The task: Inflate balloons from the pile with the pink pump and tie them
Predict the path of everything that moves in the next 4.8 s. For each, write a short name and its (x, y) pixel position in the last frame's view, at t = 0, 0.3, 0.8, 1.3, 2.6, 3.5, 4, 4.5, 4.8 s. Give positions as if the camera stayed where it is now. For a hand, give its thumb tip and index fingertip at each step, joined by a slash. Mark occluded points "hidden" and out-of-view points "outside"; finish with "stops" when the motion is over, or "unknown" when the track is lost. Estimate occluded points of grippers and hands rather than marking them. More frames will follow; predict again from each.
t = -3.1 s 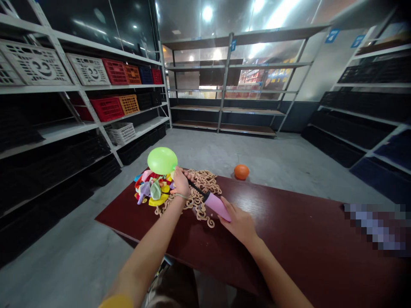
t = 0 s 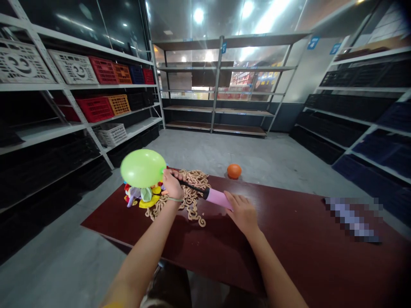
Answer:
light green balloon: (143, 168) (144, 160) (132, 161) (159, 168) (163, 158) (158, 146) (144, 155) (119, 134) (140, 143)
pink hand pump: (218, 198) (216, 200) (215, 199) (209, 202) (211, 201) stops
left hand: (166, 167)/(172, 174) (167, 165)/(174, 173) (157, 162)/(164, 168) (176, 170)/(181, 178) (182, 167)/(188, 176) (175, 160)/(180, 168) (173, 162)/(179, 170) (154, 146)/(160, 153) (173, 156)/(178, 164)
right hand: (228, 205)/(225, 192) (226, 207)/(223, 194) (226, 207)/(222, 194) (219, 211)/(217, 198) stops

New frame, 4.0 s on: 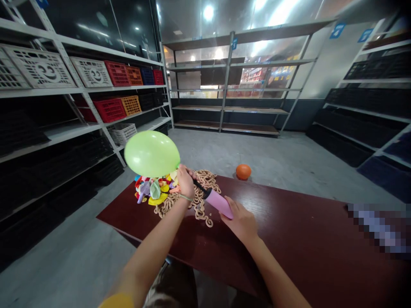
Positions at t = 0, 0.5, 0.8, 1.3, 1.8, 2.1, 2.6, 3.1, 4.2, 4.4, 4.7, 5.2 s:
light green balloon: (152, 154) (129, 134) (149, 142) (138, 141) (167, 149) (120, 146) (162, 145) (156, 163) (159, 152) (157, 158) (153, 167) (145, 156)
pink hand pump: (218, 203) (217, 200) (219, 201) (218, 201) (214, 202) (217, 203) (218, 202) (215, 204) (223, 204) (234, 215) (220, 212) (238, 220)
left hand: (181, 161)/(186, 169) (162, 145)/(168, 152) (181, 155)/(186, 163) (165, 149)/(171, 156) (183, 162)/(188, 170) (166, 153)/(171, 159) (178, 163)/(182, 169) (182, 171)/(188, 179) (180, 167)/(186, 176) unknown
right hand: (225, 210)/(226, 197) (225, 208)/(225, 195) (225, 209)/(227, 197) (224, 208)/(226, 195) (220, 211)/(223, 197) (222, 211)/(224, 197) (225, 210)/(225, 197) (222, 212)/(223, 199) (231, 214)/(230, 199) (240, 225)/(241, 210) (227, 221)/(228, 208) (246, 231)/(247, 215)

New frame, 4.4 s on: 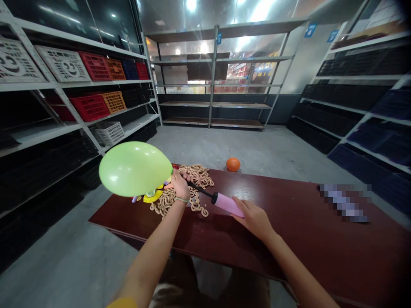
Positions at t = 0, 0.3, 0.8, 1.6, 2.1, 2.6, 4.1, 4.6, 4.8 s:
light green balloon: (150, 155) (147, 164) (138, 154) (143, 157) (144, 154) (108, 138) (222, 150) (234, 144) (233, 141)
pink hand pump: (227, 204) (215, 202) (231, 207) (228, 205) (209, 197) (205, 189) (206, 195) stops
right hand: (233, 212)/(233, 198) (221, 210)/(222, 197) (239, 216)/(239, 202) (235, 214)/(236, 200) (214, 205)/(215, 191) (213, 196)/(211, 183) (212, 176)/(198, 170) (219, 171)/(207, 164) (218, 171)/(204, 163)

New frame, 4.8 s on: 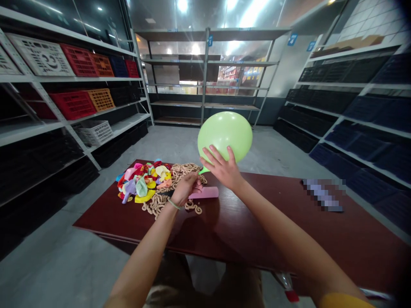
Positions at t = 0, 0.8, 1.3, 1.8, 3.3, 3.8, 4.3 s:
light green balloon: (225, 138) (164, 147) (191, 144) (180, 141) (235, 187) (237, 194) (236, 189)
left hand: (199, 172)/(198, 178) (168, 172)/(170, 175) (169, 173)/(171, 178) (173, 176)/(175, 180) (200, 167)/(201, 169) (203, 169)/(204, 171) (202, 168)/(200, 175)
right hand: (211, 168)/(197, 160) (194, 173)/(190, 173) (193, 175)/(191, 175) (207, 164)/(206, 164) (201, 158)/(201, 160) (206, 161)/(201, 158) (211, 162)/(208, 162)

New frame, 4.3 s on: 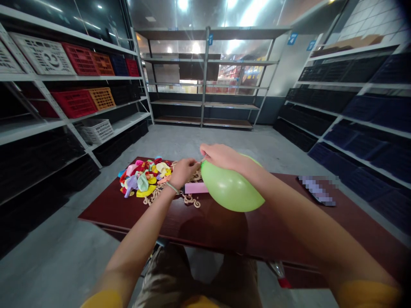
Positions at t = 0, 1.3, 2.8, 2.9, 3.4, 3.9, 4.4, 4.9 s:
light green balloon: (232, 183) (213, 138) (228, 172) (230, 172) (231, 176) (224, 166) (234, 183) (212, 157)
short tan string: (202, 160) (198, 162) (216, 156) (217, 158) (217, 160) (216, 165) (202, 161) (209, 160)
left hand: (200, 163)/(198, 170) (195, 154)/(196, 160) (209, 157)/(211, 157) (210, 160)/(216, 156) (212, 168)/(214, 169) (217, 174)/(211, 179) (208, 162)/(209, 176) (206, 160)/(208, 166)
right hand: (209, 158)/(206, 158) (203, 164)/(204, 166) (230, 159)/(229, 165) (230, 160)/(228, 164) (228, 158)/(227, 163) (211, 155)/(227, 162) (211, 151)/(213, 162) (225, 152)/(218, 155)

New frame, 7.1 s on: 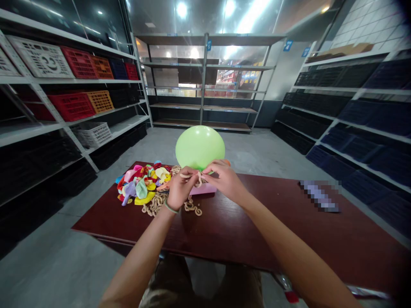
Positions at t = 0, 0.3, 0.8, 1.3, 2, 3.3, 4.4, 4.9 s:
light green balloon: (200, 148) (207, 154) (215, 163) (211, 161) (208, 117) (227, 104) stops
short tan string: (199, 177) (203, 178) (208, 177) (210, 183) (208, 165) hidden hidden hidden
left hand: (199, 174)/(198, 176) (202, 176)/(202, 178) (205, 176)/(205, 178) (205, 181)/(204, 184) (206, 165)/(205, 167) (210, 149)/(207, 142) (129, 187)/(133, 185) (139, 185)/(143, 186)
right hand: (202, 175)/(204, 177) (208, 175)/(208, 180) (216, 174)/(217, 179) (221, 181)/(223, 186) (228, 161)/(243, 140) unknown

